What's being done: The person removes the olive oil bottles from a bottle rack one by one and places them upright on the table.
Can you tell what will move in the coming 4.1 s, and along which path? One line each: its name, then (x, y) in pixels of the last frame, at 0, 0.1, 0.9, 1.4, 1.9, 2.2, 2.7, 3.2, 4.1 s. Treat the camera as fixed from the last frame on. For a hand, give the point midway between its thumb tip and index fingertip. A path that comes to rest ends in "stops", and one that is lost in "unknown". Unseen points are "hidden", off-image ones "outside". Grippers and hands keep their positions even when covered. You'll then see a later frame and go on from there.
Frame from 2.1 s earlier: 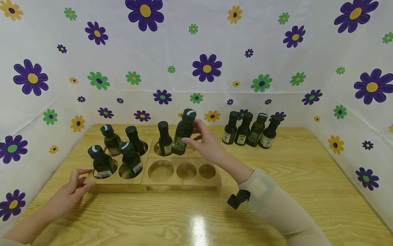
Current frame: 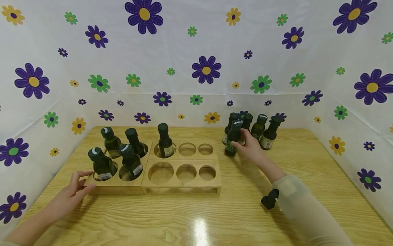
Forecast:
right hand: (235, 135) (235, 135) (235, 135) (239, 138) (223, 139) (206, 138) (183, 138) (171, 133) (166, 140)

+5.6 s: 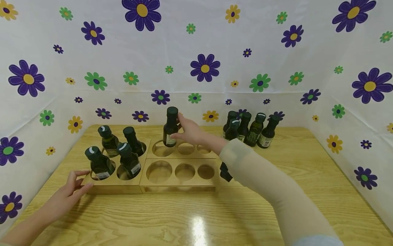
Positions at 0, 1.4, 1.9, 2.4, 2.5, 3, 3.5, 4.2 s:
dark olive oil bottle with cream label: (171, 128) (235, 133) (248, 137) (249, 138) (248, 139) (245, 141) stops
right hand: (173, 126) (237, 135) (249, 138) (251, 136) (250, 136) (248, 137) (248, 136) (247, 141)

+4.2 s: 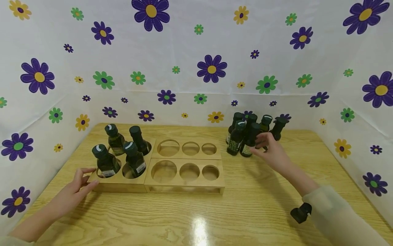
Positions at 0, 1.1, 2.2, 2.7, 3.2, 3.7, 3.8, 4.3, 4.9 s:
green olive oil bottle with white-marked cap: (136, 159) (136, 159) (135, 159) (135, 157) (137, 149) (180, 139) (192, 136) (235, 137) (265, 148)
right hand: (253, 143) (168, 163) (139, 157) (140, 155) (142, 146) (184, 136) (195, 134) (239, 136) (267, 147)

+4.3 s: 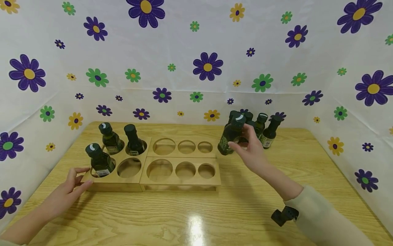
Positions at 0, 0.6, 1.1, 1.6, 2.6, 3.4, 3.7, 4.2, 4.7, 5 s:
green olive oil bottle with white-marked cap: (231, 135) (261, 146) (264, 144) (262, 142) (260, 140) stops
right hand: (235, 134) (262, 145) (266, 140) (264, 137) (264, 135) (208, 135) (172, 129) (139, 136) (137, 140) (137, 141)

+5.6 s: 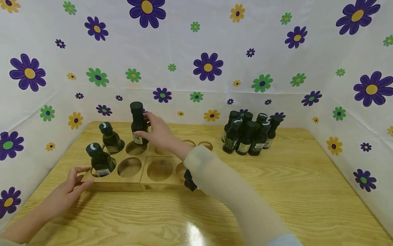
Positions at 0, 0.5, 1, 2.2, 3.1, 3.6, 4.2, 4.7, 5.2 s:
dark olive oil bottle with cream label: (139, 125) (181, 120) (220, 133) (283, 143) (275, 143) (273, 143) stops
right hand: (141, 124) (181, 121) (221, 135) (281, 143) (273, 142) (271, 141) (270, 141) (276, 139) (235, 144)

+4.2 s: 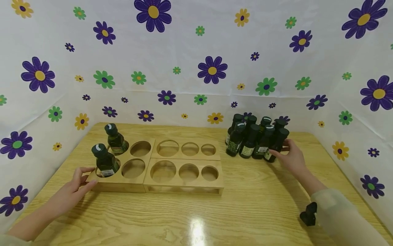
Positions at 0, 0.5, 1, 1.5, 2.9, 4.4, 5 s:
green olive oil bottle with white-marked cap: (105, 161) (105, 161) (105, 161) (105, 161) (105, 161) (107, 156) (118, 148)
right hand: (274, 144) (281, 142) (238, 146) (189, 148) (117, 153) (113, 151) (125, 143)

